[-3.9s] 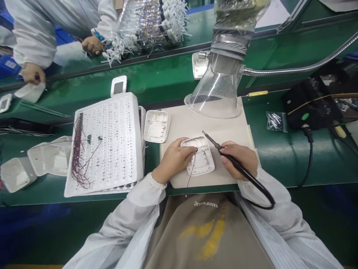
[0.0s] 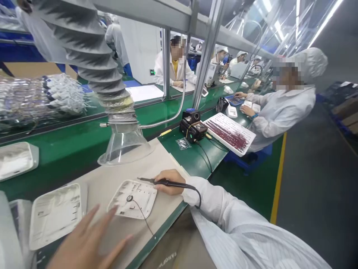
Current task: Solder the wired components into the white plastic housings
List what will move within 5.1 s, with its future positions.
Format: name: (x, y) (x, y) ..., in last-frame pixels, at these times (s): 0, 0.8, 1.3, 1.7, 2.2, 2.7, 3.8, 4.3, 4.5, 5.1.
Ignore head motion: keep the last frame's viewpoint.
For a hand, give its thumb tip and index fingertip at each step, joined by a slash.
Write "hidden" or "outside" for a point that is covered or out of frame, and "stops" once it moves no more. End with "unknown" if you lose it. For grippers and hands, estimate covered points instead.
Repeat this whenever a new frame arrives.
black soldering iron: (165, 182) (149, 186) (147, 188) (145, 191) (145, 191) (144, 192) (151, 177) (161, 176) stops
white plastic housing: (133, 200) (133, 200) (133, 200) (133, 200) (133, 200) (133, 200) (133, 200) (131, 199) (129, 199) (16, 210)
white plastic housing: (16, 160) outside outside outside outside outside (78, 262) (114, 237) stops
right hand: (151, 190)/(153, 182) (146, 194)/(142, 193) (139, 197)/(135, 197) (136, 200)/(136, 201) (136, 199)/(137, 203) (135, 199)/(139, 203) (146, 186)/(141, 181) (155, 181)/(150, 179) unknown

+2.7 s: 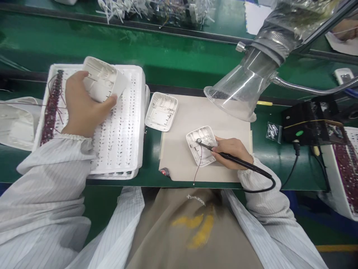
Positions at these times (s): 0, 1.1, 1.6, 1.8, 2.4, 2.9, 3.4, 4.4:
black soldering iron: (225, 155) (244, 151) (254, 158) (253, 158) (248, 157) (244, 156) (243, 156) (241, 155)
white plastic housing: (202, 146) (202, 146) (207, 147) (206, 146) (161, 96) (90, 16) stops
white plastic housing: (103, 81) (159, 150) (174, 152) (174, 152) (174, 152) (186, 145) (188, 151) (188, 151)
small round component with wire: hidden hidden hidden hidden hidden hidden (87, 104) (24, 87)
left hand: (118, 96)/(86, 72) (162, 166)/(152, 135) (194, 138)/(196, 130) (194, 127)/(204, 122) (168, 47)/(163, 40) (189, 179)/(193, 165) (83, 111)/(92, 102) (36, 103)/(46, 90)
right hand: (214, 153)/(215, 158) (231, 153)/(235, 146) (243, 157)/(241, 151) unknown

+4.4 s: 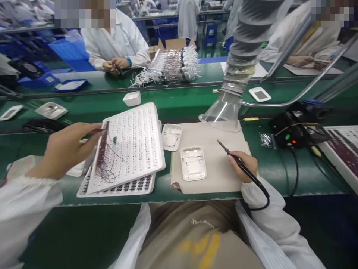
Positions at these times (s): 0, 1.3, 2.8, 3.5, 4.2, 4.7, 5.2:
black soldering iron: (237, 160) (238, 163) (218, 170) (218, 171) (218, 173) (222, 171) (224, 172)
white plastic housing: (194, 163) hidden (199, 167) stops
small round component with wire: (102, 130) hidden (197, 165) stops
right hand: (230, 157)/(229, 154) (229, 162)/(229, 159) (212, 170)/(214, 174) (212, 171)/(215, 176) (212, 173)/(215, 178) (215, 170)/(218, 174) (215, 174)/(216, 173)

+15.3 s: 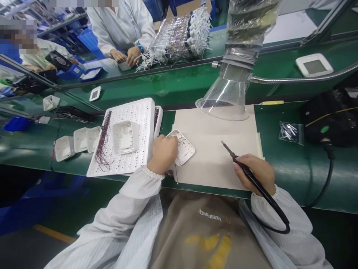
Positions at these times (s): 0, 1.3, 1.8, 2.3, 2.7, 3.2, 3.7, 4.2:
black soldering iron: (244, 168) (242, 166) (242, 167) (227, 159) (212, 150) (210, 155) stops
white plastic housing: (181, 147) (182, 150) (185, 150) (188, 150) (191, 150) stops
small round component with wire: (176, 146) (178, 144) (182, 145) (186, 145) (190, 146) stops
right hand: (235, 165)/(234, 162) (234, 163)/(234, 161) (230, 162)/(232, 157) (212, 156)/(210, 150) (203, 152)/(204, 148) (203, 155)/(201, 155) stops

